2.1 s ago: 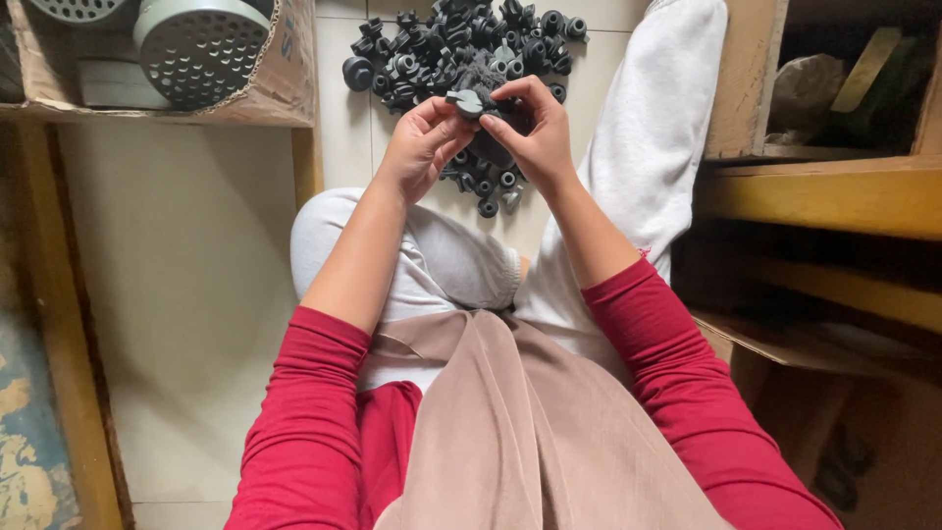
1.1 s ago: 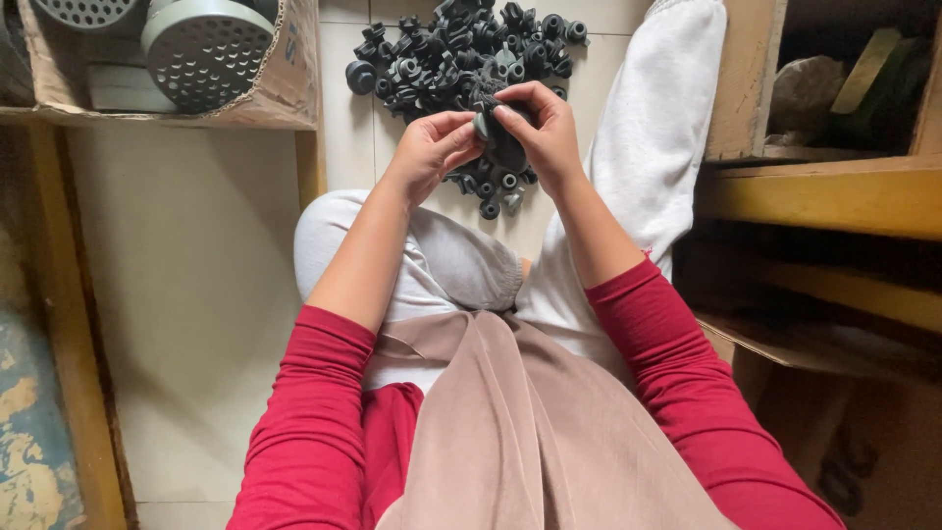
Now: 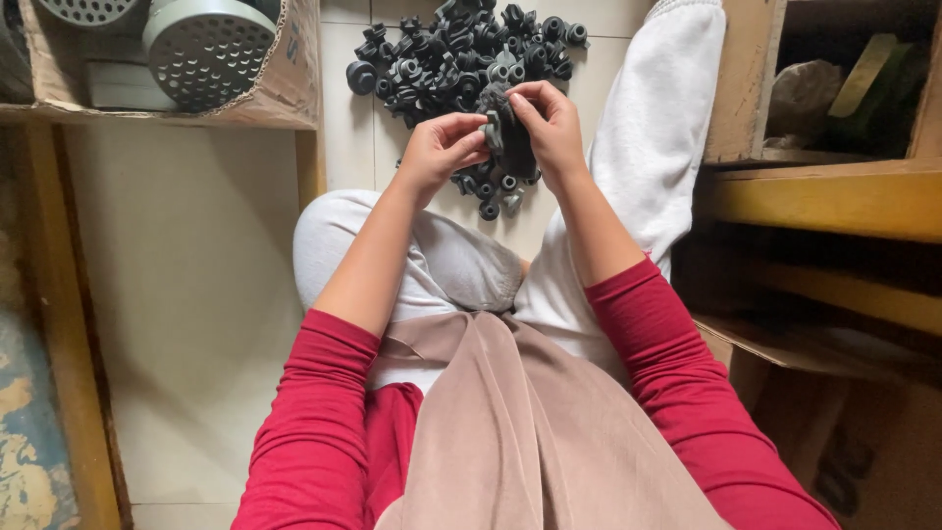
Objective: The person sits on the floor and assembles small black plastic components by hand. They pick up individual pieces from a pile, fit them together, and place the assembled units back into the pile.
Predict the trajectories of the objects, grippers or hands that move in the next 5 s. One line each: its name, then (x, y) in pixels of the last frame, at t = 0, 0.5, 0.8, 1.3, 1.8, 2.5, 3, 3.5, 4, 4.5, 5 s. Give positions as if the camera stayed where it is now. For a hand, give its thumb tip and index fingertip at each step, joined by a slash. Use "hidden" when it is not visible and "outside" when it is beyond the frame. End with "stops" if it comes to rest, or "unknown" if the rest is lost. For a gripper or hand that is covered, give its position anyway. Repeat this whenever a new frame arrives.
gray plastic knob: (492, 132) (465, 106) (475, 114) (471, 118) (471, 113) (476, 119) (475, 119) (461, 103) (453, 98) (470, 108) (473, 108)
dark gray cloth: (515, 138) (503, 152) (497, 147) (499, 146) (499, 147) (501, 145) (500, 141) (492, 155) (491, 166) (505, 134) (503, 148)
left hand: (483, 137)/(490, 122) (450, 105)/(458, 97) (466, 113)/(472, 109) (461, 113)/(470, 116) (457, 110)/(468, 109) (464, 117)/(476, 110) (464, 117)/(474, 112) (447, 106)/(454, 96) (442, 103)/(445, 99) (465, 118)/(457, 113) (461, 115)/(466, 101)
right hand: (513, 96)/(509, 95) (495, 116)/(493, 111) (479, 127)/(480, 115) (477, 129)/(478, 119) (483, 121)/(486, 117) (490, 116)/(490, 109) (488, 118)/(488, 112) (487, 128)/(484, 122) (480, 139)/(481, 132) (489, 119)/(488, 116) (495, 114)/(494, 111)

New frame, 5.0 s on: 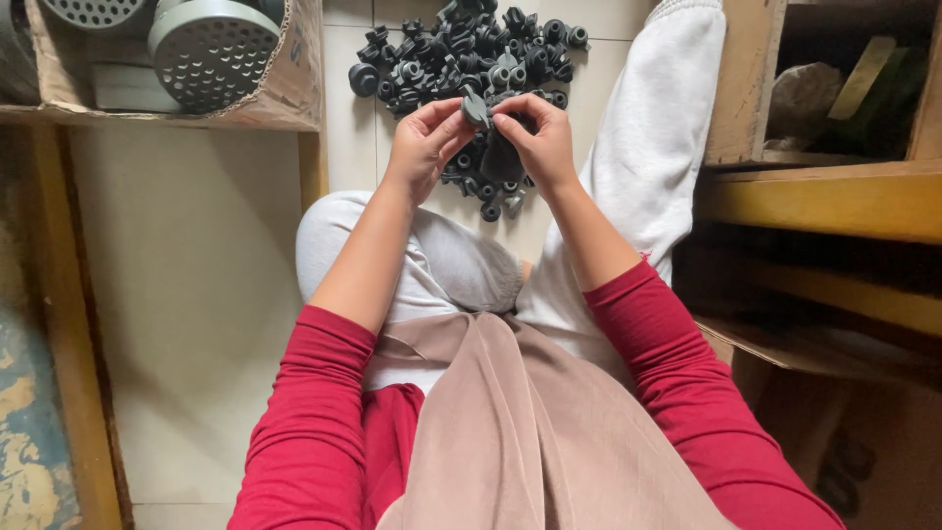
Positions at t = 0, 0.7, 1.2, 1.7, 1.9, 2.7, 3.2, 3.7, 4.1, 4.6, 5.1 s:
gray plastic knob: (474, 109) (483, 130) (480, 123) (477, 121) (485, 122) (483, 118) (480, 118) (467, 115) (490, 139) (428, 62) outside
dark gray cloth: (503, 149) (504, 150) (505, 136) (509, 161) (503, 150) (506, 156) (500, 168) (499, 129) (513, 145) (535, 155) (534, 136)
left hand: (462, 116)/(467, 102) (473, 133)/(485, 123) (475, 126)/(477, 117) (472, 125)/(473, 115) (481, 134)/(480, 117) (492, 141)/(475, 91) (486, 135)/(463, 90) (475, 131)/(454, 92) (494, 144)/(496, 123) (427, 48)/(423, 57) outside
right hand: (496, 116)/(495, 113) (502, 113)/(498, 106) (490, 118)/(488, 114) (502, 135)/(494, 133) (504, 110)/(495, 103) (497, 115)/(493, 112) (496, 119)/(491, 130) (488, 131)/(484, 114) (506, 110)/(504, 104) (544, 110)/(538, 105) (546, 85)/(532, 87)

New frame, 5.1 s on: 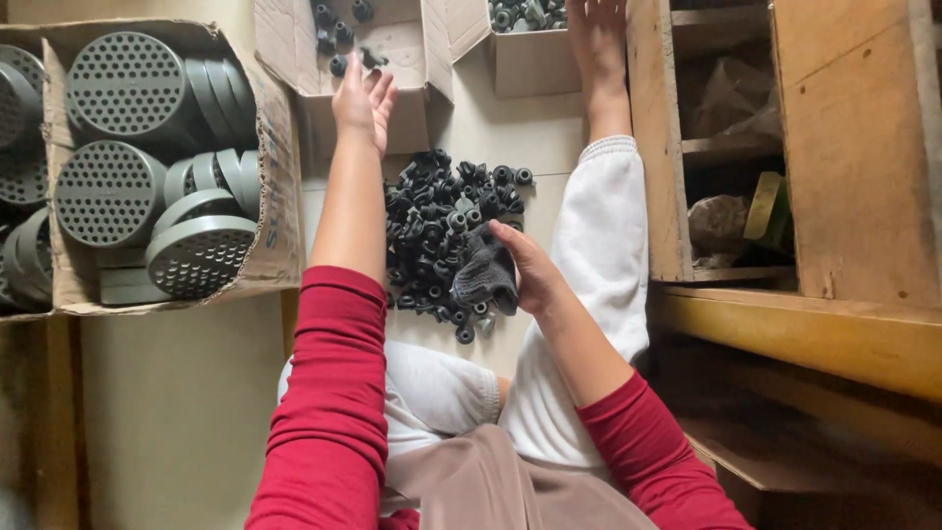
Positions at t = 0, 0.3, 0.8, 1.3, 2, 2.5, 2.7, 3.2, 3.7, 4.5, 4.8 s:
dark gray cloth: (487, 269) (486, 268) (504, 258) (493, 275) (477, 280) (489, 260) (483, 267) (483, 265) (481, 277) (490, 266) (488, 270)
black plastic knob: (376, 304) (376, 304) (393, 290) (410, 275) (444, 270) (444, 263) (445, 264) (450, 266) (442, 258) (452, 267) (450, 264)
left hand: (353, 50)/(359, 65) (388, 143)/(387, 130) (397, 293)/(393, 282) (412, 281)/(407, 266) (441, 270)/(442, 256) (434, 266)/(439, 248) (438, 265)/(442, 247) (442, 267)/(442, 252) (434, 262)/(435, 247) (442, 265)/(451, 252) (439, 262)/(447, 251)
right hand: (490, 228)/(481, 228) (478, 252)/(491, 244) (506, 232)/(499, 222) (506, 237)/(471, 239) (479, 241)/(469, 237) (472, 265)/(470, 240) (458, 268)/(454, 248) (466, 267)/(456, 256) (467, 285)/(463, 279) (464, 265)/(467, 263) (463, 272)/(466, 273)

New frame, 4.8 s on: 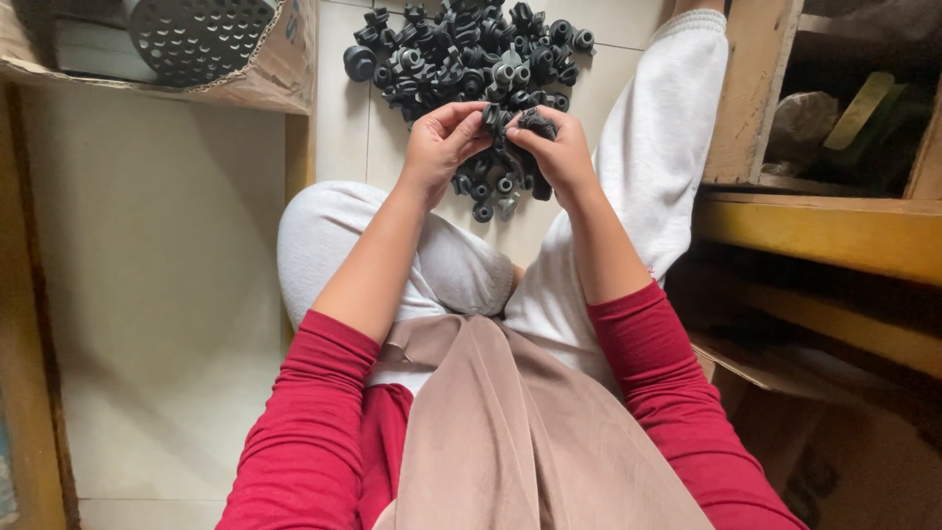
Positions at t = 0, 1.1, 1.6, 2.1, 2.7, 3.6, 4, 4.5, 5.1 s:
black plastic knob: (495, 119) (500, 117) (501, 116) (493, 110) (500, 115) (483, 100) (484, 103) stops
left hand: (480, 116)/(489, 107) (492, 126)/(490, 116) (491, 126)/(491, 122) (484, 122)/(474, 114) (492, 126)/(486, 128) (474, 112)/(473, 85) (471, 109)/(479, 83) (477, 114)/(478, 86) (477, 117)/(480, 101)
right hand: (508, 131)/(510, 133) (511, 127)/(524, 120) (513, 131)/(519, 128) (514, 126)/(519, 128) (512, 124)/(525, 122) (515, 124)/(524, 117) (513, 120)/(518, 109) (499, 118)/(513, 112) (500, 114)/(513, 109)

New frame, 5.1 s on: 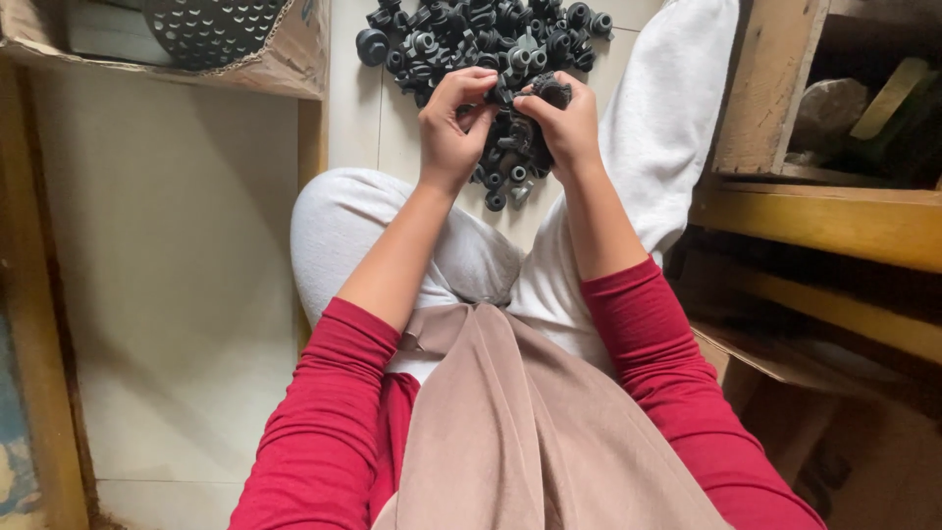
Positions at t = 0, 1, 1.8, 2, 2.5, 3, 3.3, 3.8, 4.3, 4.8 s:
dark gray cloth: (546, 106) (542, 123) (551, 109) (548, 107) (547, 112) (541, 113) (545, 108) (550, 96) (522, 104) (525, 119)
black plastic knob: (500, 96) (499, 88) (502, 89) (504, 91) (502, 90) (500, 87) (503, 88) (508, 97) (502, 116) (514, 114)
left hand: (493, 102)/(496, 86) (492, 99)/(488, 74) (493, 98)/(495, 66) (496, 102)/(504, 72) (490, 98)/(496, 69) (490, 96)/(493, 68) (491, 96)/(497, 67) (499, 105)/(503, 79) (507, 120)/(514, 112) (507, 122)/(516, 105)
right hand: (515, 99)/(529, 94) (527, 100)/(543, 105) (520, 98)/(537, 97) (516, 99)/(527, 96) (511, 103)/(522, 97) (513, 101)/(523, 98) (514, 96)/(525, 92) (549, 63)/(553, 68) (501, 83)/(503, 83) (528, 70)/(501, 88)

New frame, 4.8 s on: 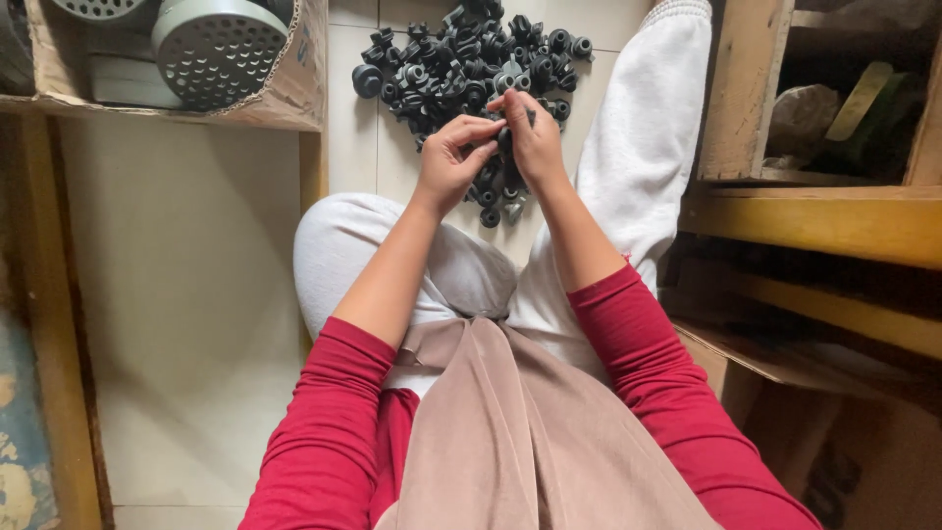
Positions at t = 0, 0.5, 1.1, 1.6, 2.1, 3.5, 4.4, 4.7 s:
dark gray cloth: (512, 138) (496, 135) (520, 160) (516, 157) (521, 123) (512, 125) stops
black plastic knob: (502, 134) (480, 117) (499, 125) (492, 118) (483, 112) (484, 118) (476, 116) (452, 102)
left hand: (496, 142)/(503, 126) (481, 131)/(483, 124) (487, 130)/(491, 118) (479, 126)/(480, 113) (473, 116)/(473, 104) (472, 119)/(475, 108) (463, 113)/(459, 110) (447, 107)/(439, 97)
right hand: (512, 93)/(489, 111) (473, 121)/(464, 98) (519, 88)/(498, 121) (517, 89)/(503, 120) (494, 105)/(506, 117) (490, 113)/(498, 105) (484, 119)/(490, 109) (496, 122)/(493, 109)

